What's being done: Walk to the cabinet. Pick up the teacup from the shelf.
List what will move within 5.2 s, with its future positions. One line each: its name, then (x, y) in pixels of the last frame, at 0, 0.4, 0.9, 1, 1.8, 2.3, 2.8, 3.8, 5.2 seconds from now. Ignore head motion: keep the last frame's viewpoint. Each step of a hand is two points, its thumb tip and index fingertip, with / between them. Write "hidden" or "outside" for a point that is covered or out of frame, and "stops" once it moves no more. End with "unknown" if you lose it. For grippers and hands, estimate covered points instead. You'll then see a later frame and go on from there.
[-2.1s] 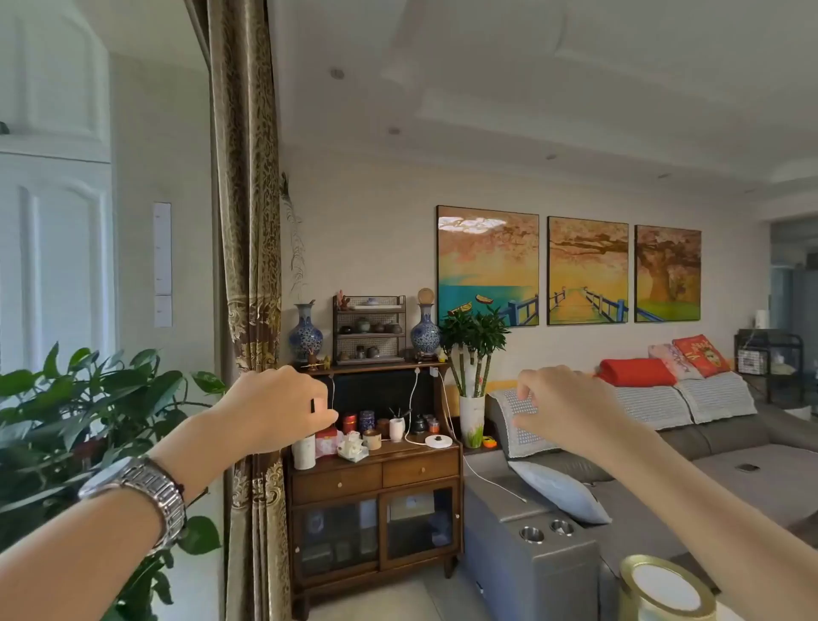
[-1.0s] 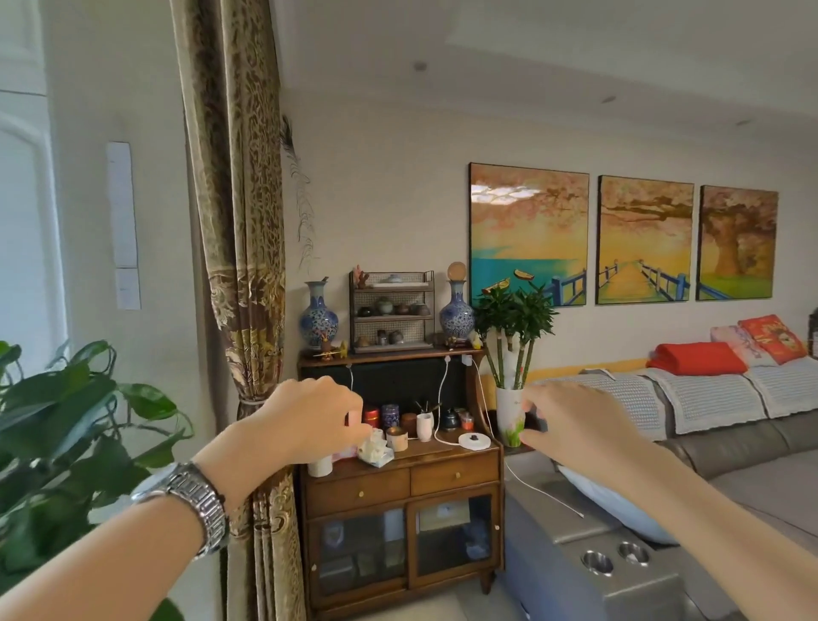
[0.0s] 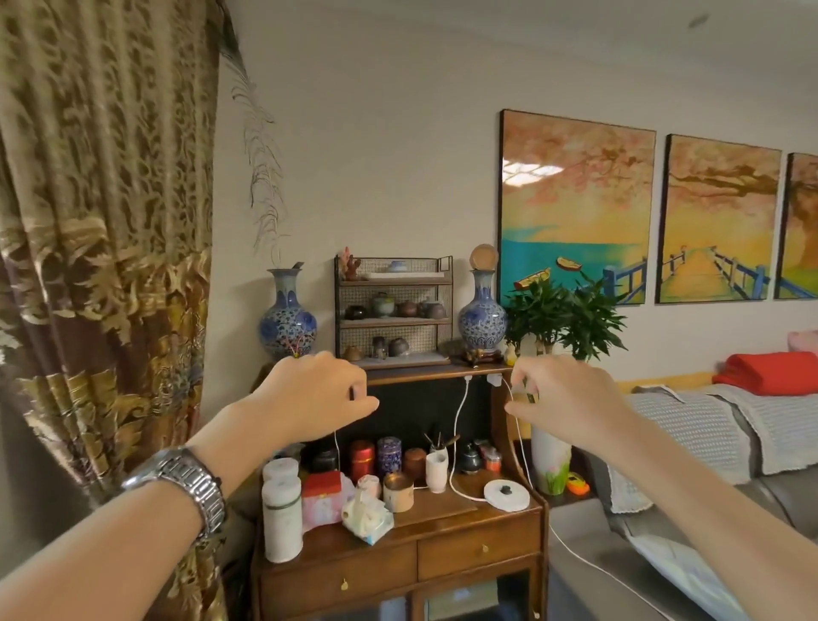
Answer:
left hand: (382, 393)/(363, 401) (383, 379)/(371, 383) (387, 338)/(380, 342) (393, 339)/(386, 343) (425, 320)/(424, 314) (422, 320)/(424, 314) (419, 323)/(420, 319) (419, 303)/(429, 297) (417, 305)/(421, 302)
right hand: (502, 395)/(508, 379) (462, 378)/(466, 365) (438, 342)/(444, 338) (437, 340)/(444, 335) (436, 314)/(440, 305) (425, 315)/(435, 303) (422, 314)/(436, 305) (418, 308)/(433, 293) (424, 308)/(438, 294)

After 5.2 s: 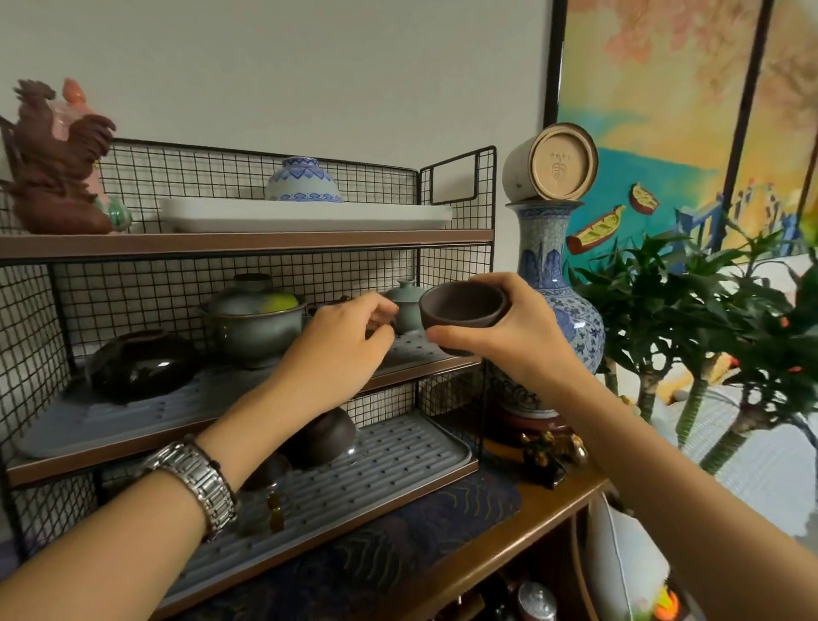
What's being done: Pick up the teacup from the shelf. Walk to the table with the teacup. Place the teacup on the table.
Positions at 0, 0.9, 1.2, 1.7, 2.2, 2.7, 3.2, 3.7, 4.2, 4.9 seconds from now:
left hand: (393, 322)/(403, 304) outside unknown

